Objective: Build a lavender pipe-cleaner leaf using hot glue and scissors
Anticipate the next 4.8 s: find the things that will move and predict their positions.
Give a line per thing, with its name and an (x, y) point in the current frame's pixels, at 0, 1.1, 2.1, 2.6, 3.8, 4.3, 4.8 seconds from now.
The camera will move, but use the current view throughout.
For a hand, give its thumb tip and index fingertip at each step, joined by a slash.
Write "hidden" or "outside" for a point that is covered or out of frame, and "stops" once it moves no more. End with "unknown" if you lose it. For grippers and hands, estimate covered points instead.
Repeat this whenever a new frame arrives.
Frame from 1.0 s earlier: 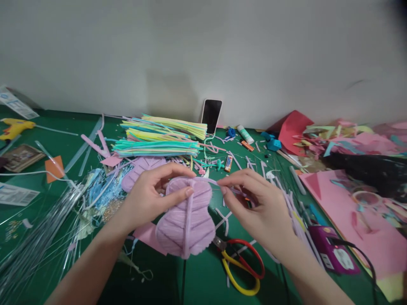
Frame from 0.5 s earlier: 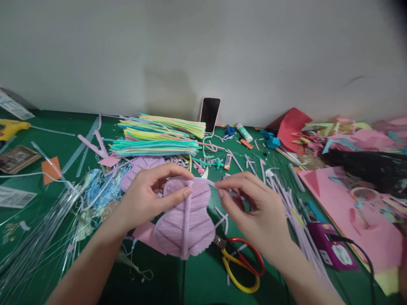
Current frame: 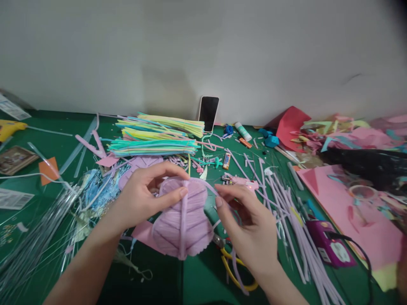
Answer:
long lavender pipe cleaner: (216, 194) (207, 202) (217, 189) (214, 195) (207, 200) stops
right hand: (220, 200)/(215, 190) (211, 210)/(203, 204) (225, 195)/(219, 188) (224, 206)/(213, 197) (211, 205)/(204, 199) (210, 207)/(203, 201) (212, 208)/(203, 203)

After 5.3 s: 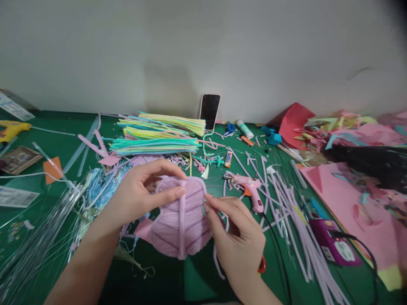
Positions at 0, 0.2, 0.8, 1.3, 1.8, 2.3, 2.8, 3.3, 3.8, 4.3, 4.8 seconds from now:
long lavender pipe cleaner: (207, 199) (206, 199) (206, 201) (207, 200) (205, 200) (201, 203) (201, 202) (202, 202) (206, 205) (214, 232) (217, 226)
left hand: (183, 189)/(183, 180) (184, 190)/(184, 181) (187, 191)/(184, 175) (188, 189)/(182, 175) (185, 182)/(183, 181) (175, 181)/(176, 187) (175, 178)/(176, 185) (168, 171)/(177, 180) (177, 171)/(178, 179) (183, 173)/(182, 181) (185, 174)/(185, 182)
right hand: (211, 206)/(203, 198) (208, 207)/(202, 198) (207, 208)/(204, 203) (207, 207)/(205, 201) (205, 210)/(204, 203) (206, 213)/(203, 205) (206, 211)/(202, 206) (209, 212)/(205, 205) (210, 207)/(212, 186) (199, 190)/(186, 182) (197, 185)/(190, 184)

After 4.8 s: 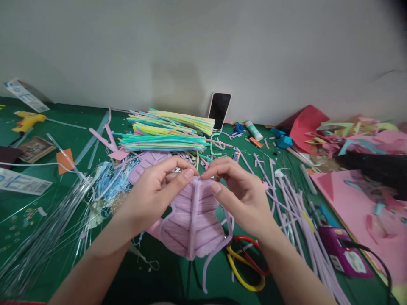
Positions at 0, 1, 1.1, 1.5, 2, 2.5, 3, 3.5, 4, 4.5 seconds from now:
long lavender pipe cleaner: (230, 225) (230, 225) (231, 225) (235, 222) (236, 220) (240, 220) (218, 198) (213, 199) (212, 209) (212, 226)
left hand: (198, 171)/(196, 179) (198, 172)/(194, 178) (197, 171)/(195, 177) (200, 173)/(197, 177) (198, 172)/(198, 175) (199, 175)/(201, 182) (194, 167)/(193, 180) (194, 167)/(190, 180) (198, 184)/(186, 179) (198, 179)/(187, 178)
right hand: (210, 183)/(203, 181) (213, 179)/(203, 184) (215, 180)/(202, 183) (216, 180)/(203, 181) (217, 180)/(203, 182) (221, 180)/(213, 181) (220, 197)/(217, 194) (215, 202)/(211, 194) (213, 206)/(207, 194) (210, 202)/(207, 198)

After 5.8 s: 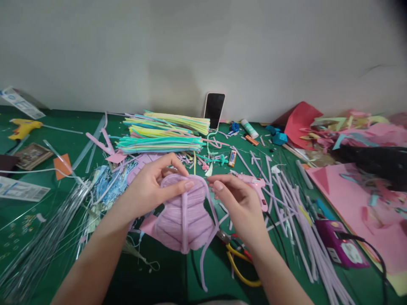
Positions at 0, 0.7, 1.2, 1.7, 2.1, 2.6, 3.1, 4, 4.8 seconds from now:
long lavender pipe cleaner: (215, 218) (216, 217) (217, 220) (219, 220) (218, 217) (218, 225) (221, 219) (217, 229) (222, 212)
left hand: (195, 183)/(184, 179) (195, 181)/(184, 178) (195, 185)/(184, 179) (198, 185)/(187, 180) (198, 185)/(188, 179) (199, 187)/(189, 178) (201, 194)/(191, 163) stops
right hand: (213, 184)/(207, 183) (211, 182)/(202, 190) (201, 184)/(201, 188) (198, 177)/(196, 181) (208, 166)/(196, 186) (198, 172)/(195, 185) (191, 178)/(193, 185) (208, 186)/(194, 184) (203, 173)/(200, 178)

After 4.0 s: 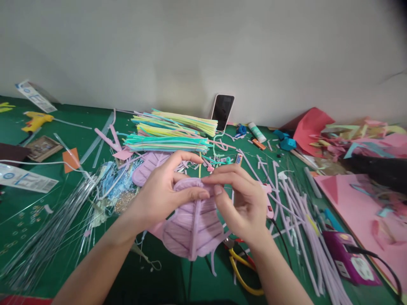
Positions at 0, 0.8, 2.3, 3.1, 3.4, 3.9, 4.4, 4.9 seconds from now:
lavender pipe-cleaner leaf: (194, 219) (195, 218) (176, 188) (194, 199) (200, 204) (187, 196) (194, 200) (195, 195)
long lavender pipe cleaner: (227, 233) (230, 216) (213, 200) (231, 208) (236, 213) (213, 194) (216, 200) hidden
pink hot glue gun: (266, 191) (266, 191) (266, 191) (251, 191) (238, 186) (276, 180) (291, 215) (295, 224)
left hand: (211, 196)/(203, 165) (213, 196)/(203, 165) (169, 160)/(162, 154) (184, 170)/(180, 166) (187, 171)/(183, 165) (183, 173)/(178, 166) (207, 173)/(201, 162) (255, 185)/(247, 179)
right hand: (217, 189)/(204, 186) (213, 174)/(209, 179) (262, 200)/(272, 200) (234, 197)/(244, 203) (220, 197)/(225, 199) (262, 183)/(258, 191) (259, 199)/(241, 215) (251, 203)/(236, 219)

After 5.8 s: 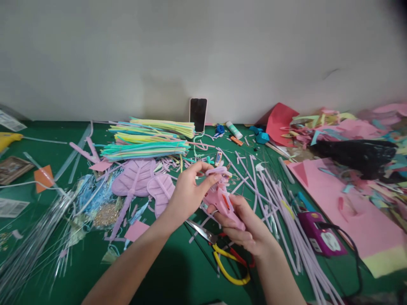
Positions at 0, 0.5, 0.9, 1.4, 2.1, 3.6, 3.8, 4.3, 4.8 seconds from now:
pink hot glue gun: (220, 199) (241, 196) (249, 195) (248, 194) (243, 194) (247, 188) (253, 188) (256, 184) (253, 185)
small bent lavender pipe-cleaner scrap: (217, 172) (223, 167) (219, 164) (215, 174) hidden hidden hidden hidden hidden
short lavender pipe-cleaner scrap: hidden hidden hidden hidden (245, 186) (227, 168) (222, 172) hidden hidden
left hand: (218, 173)/(216, 175) (221, 167)/(218, 169) (224, 166)/(217, 163) (215, 168)/(220, 160) (236, 181)/(236, 184) (225, 170)/(230, 170) (217, 171)/(226, 169) (239, 172)/(237, 172) (239, 173)/(239, 176)
right hand: (227, 193)/(213, 210) (248, 191)/(233, 204) (257, 191)/(241, 203) (255, 190)/(241, 202) (249, 191)/(233, 202) (250, 187)/(236, 197) (256, 189)/(242, 196) (251, 187)/(249, 199) (246, 188)/(245, 201)

